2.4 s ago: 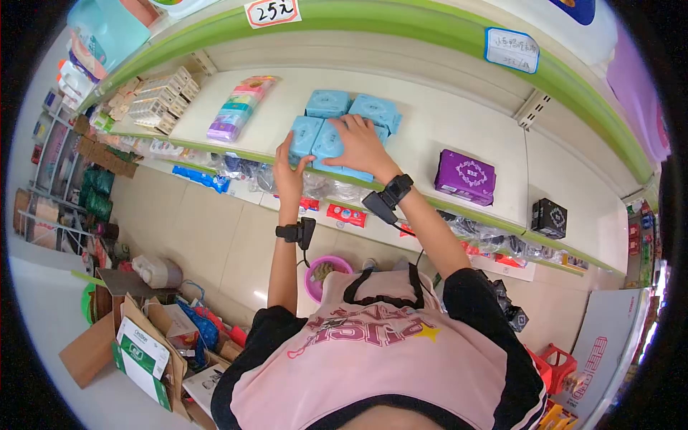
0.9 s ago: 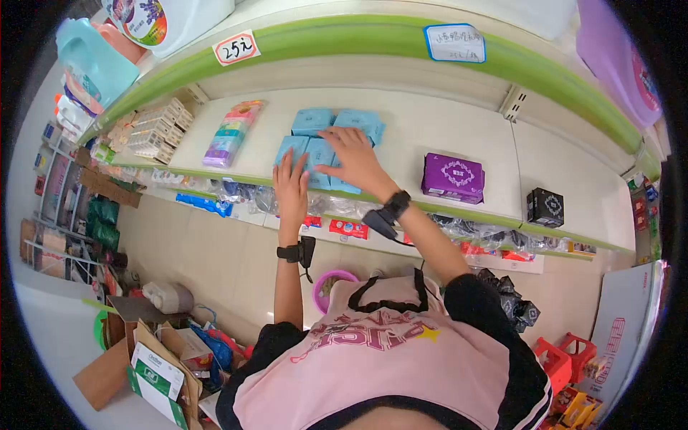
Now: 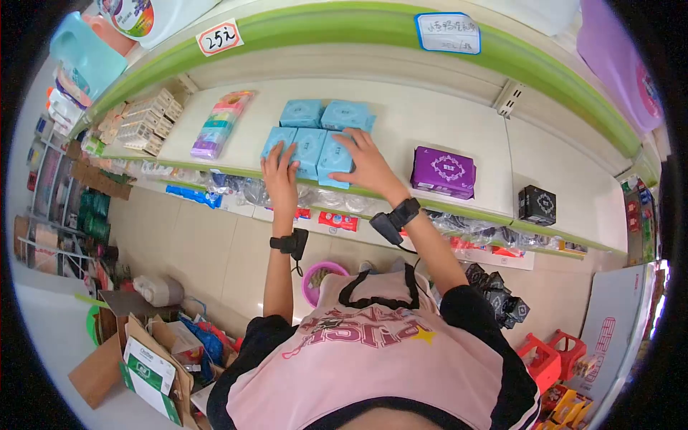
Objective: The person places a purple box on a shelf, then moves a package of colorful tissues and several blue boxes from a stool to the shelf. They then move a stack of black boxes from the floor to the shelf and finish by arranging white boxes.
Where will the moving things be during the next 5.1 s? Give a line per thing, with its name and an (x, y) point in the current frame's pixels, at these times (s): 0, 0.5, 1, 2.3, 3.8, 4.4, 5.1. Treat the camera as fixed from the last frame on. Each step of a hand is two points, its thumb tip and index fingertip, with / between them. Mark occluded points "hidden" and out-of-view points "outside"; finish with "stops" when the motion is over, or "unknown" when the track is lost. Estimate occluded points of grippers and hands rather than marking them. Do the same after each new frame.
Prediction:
left hand: (296, 161)/(293, 145) (286, 138)/(289, 128) (311, 113)/(315, 101) (386, 174)/(393, 149) (443, 232)/(443, 212) (468, 289)/(473, 276) (485, 291)/(481, 286)
right hand: (332, 176)/(337, 136) (344, 123)/(352, 100) (346, 123)/(346, 108) (464, 164)/(469, 146) (531, 210)/(558, 199) (546, 260)/(566, 250) (496, 314)/(511, 309)

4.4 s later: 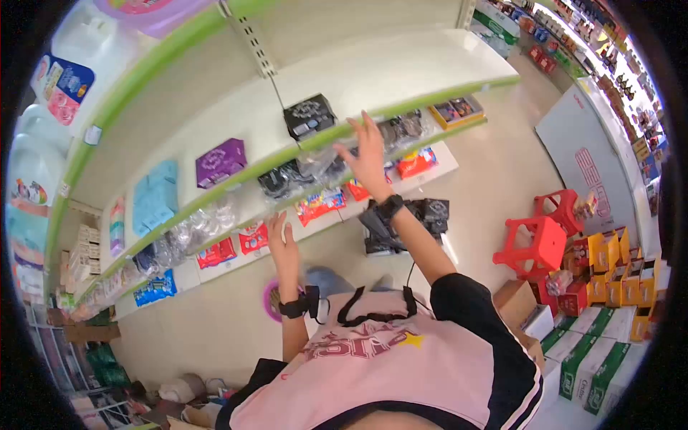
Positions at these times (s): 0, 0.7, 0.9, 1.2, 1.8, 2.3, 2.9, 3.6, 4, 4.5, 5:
black patterned pack: hidden (394, 219) (391, 213) (392, 217) (391, 224) (380, 172) (358, 88) (349, 96) stops
black patterned pack: hidden (436, 208) (436, 208) (436, 208) (431, 209) (433, 177) (399, 81) (387, 85) (384, 88) stops
left hand: (286, 225)/(284, 212) (378, 216)/(374, 214) (390, 213)/(379, 204) (395, 213)/(380, 208) (392, 213)/(375, 212) (373, 167)/(353, 159) (364, 86)/(335, 81) (368, 94)/(357, 75) (348, 108)/(339, 84) (343, 114)/(342, 90) (354, 108)/(347, 83)
right hand: (339, 148)/(357, 122) (399, 228)/(414, 213) (384, 230)/(406, 209) (392, 229)/(407, 207) (439, 221)/(440, 196) (441, 192)/(448, 167) (415, 89)/(402, 62) (403, 92)/(386, 63) (391, 83)/(389, 61) (383, 83)/(386, 63) (401, 67)/(395, 61)

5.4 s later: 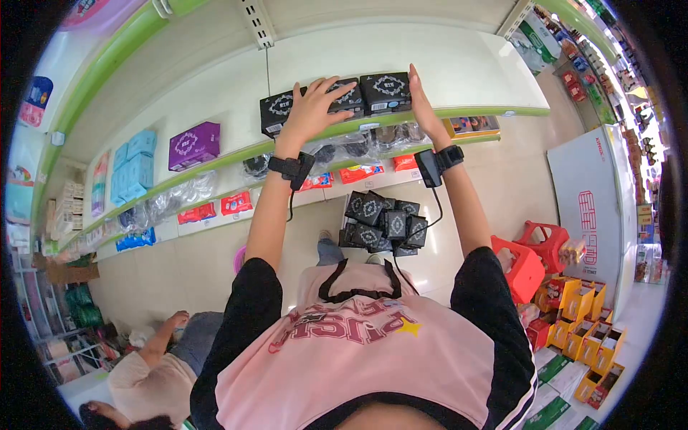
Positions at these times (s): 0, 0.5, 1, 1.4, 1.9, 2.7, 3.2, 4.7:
black patterned pack: (367, 206) (367, 206) (367, 206) (368, 208) (367, 205) (348, 207) (271, 181) (284, 82)
black patterned pack: (393, 224) (393, 224) (393, 224) (393, 224) (394, 221) (424, 211) (470, 164) (325, 68)
left hand: (350, 114)/(353, 84) (349, 155)/(353, 129) (364, 231)/(361, 218) (375, 220)/(352, 207) (377, 218)/(362, 197) (357, 221)/(338, 201) (280, 210)/(245, 175) (269, 93)/(259, 75)
right hand: (415, 78)/(414, 65) (443, 130)/(445, 112) (424, 232)/(435, 219) (406, 243)/(426, 218) (394, 241)/(392, 205) (418, 229)/(439, 201) (453, 197)/(490, 151) (336, 77)/(312, 54)

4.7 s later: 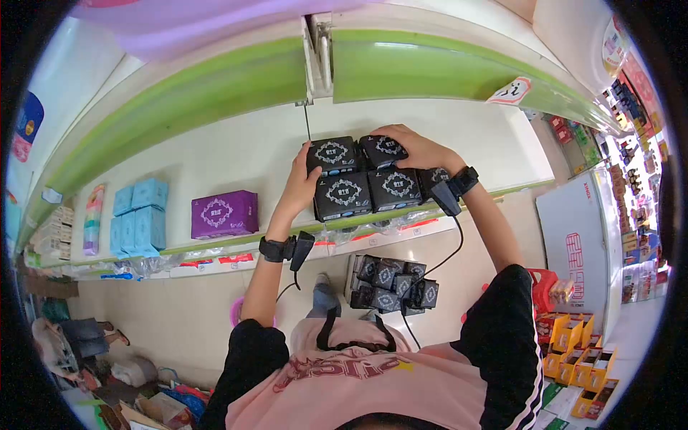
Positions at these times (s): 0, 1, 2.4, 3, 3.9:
left hand: (319, 168)/(307, 143) (327, 161)/(316, 138) (326, 192)/(309, 171) (326, 191)/(308, 172) (380, 272)/(378, 253)
right hand: (397, 164)/(374, 134) (391, 160)/(397, 133) (447, 182)/(455, 163) (450, 180)/(452, 169) (460, 279)/(472, 272)

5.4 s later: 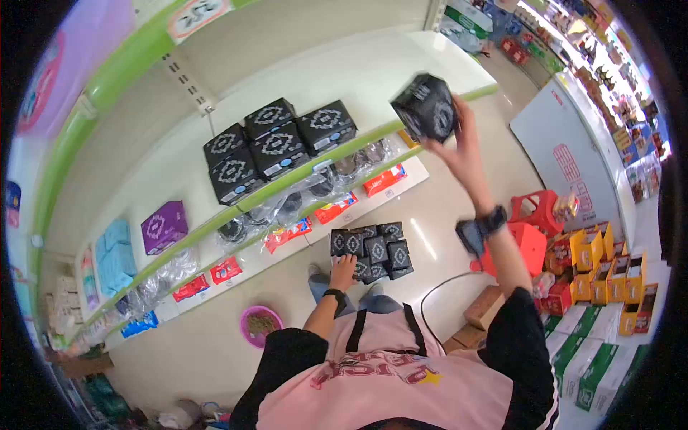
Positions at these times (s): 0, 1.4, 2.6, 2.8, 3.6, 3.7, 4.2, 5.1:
black patterned pack: (426, 109) (302, 100) (302, 99) (311, 65) (319, 97) (313, 100) stops
black patterned pack: (348, 263) (170, 178) (212, 111) (219, 119) stops
left hand: (352, 281)/(353, 259) (188, 197)/(157, 189) (208, 128)/(200, 99) (217, 138)/(216, 109) (211, 146)/(206, 153) (214, 149)/(208, 154) (216, 154)/(202, 153) (220, 154)/(206, 151)
right hand: (427, 139)/(448, 99) (302, 96)/(296, 89) (308, 110)/(287, 87) (304, 69)/(302, 37) (313, 75)/(337, 73) (308, 81)/(330, 80) (317, 85)/(322, 88) (320, 90)/(324, 87)

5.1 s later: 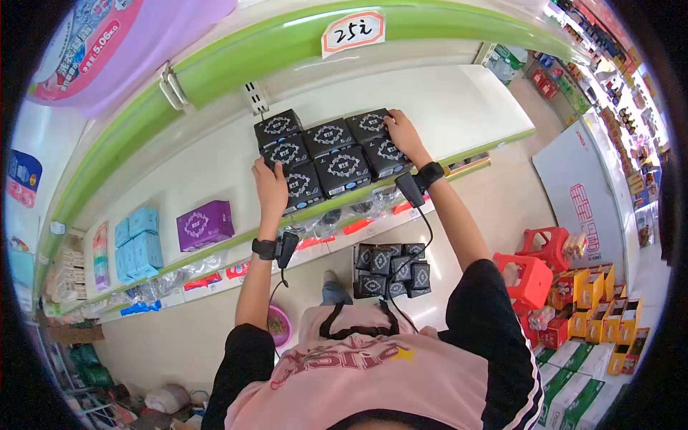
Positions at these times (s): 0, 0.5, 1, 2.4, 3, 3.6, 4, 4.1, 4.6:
left hand: (279, 162)/(263, 156) (278, 163)/(263, 158) (276, 162)/(258, 155) (282, 172)/(272, 155) (285, 171)/(274, 154) (303, 241)/(298, 229) (380, 280)/(380, 273) (388, 277)/(387, 265) (390, 272)/(383, 246)
right hand: (385, 116)/(387, 113) (377, 110)/(388, 117) (385, 109)/(389, 110) (348, 131)/(349, 107) (375, 123)/(377, 102) (466, 233)/(473, 226) (429, 292)/(439, 281) (422, 293)/(435, 280) (412, 289)/(435, 270)

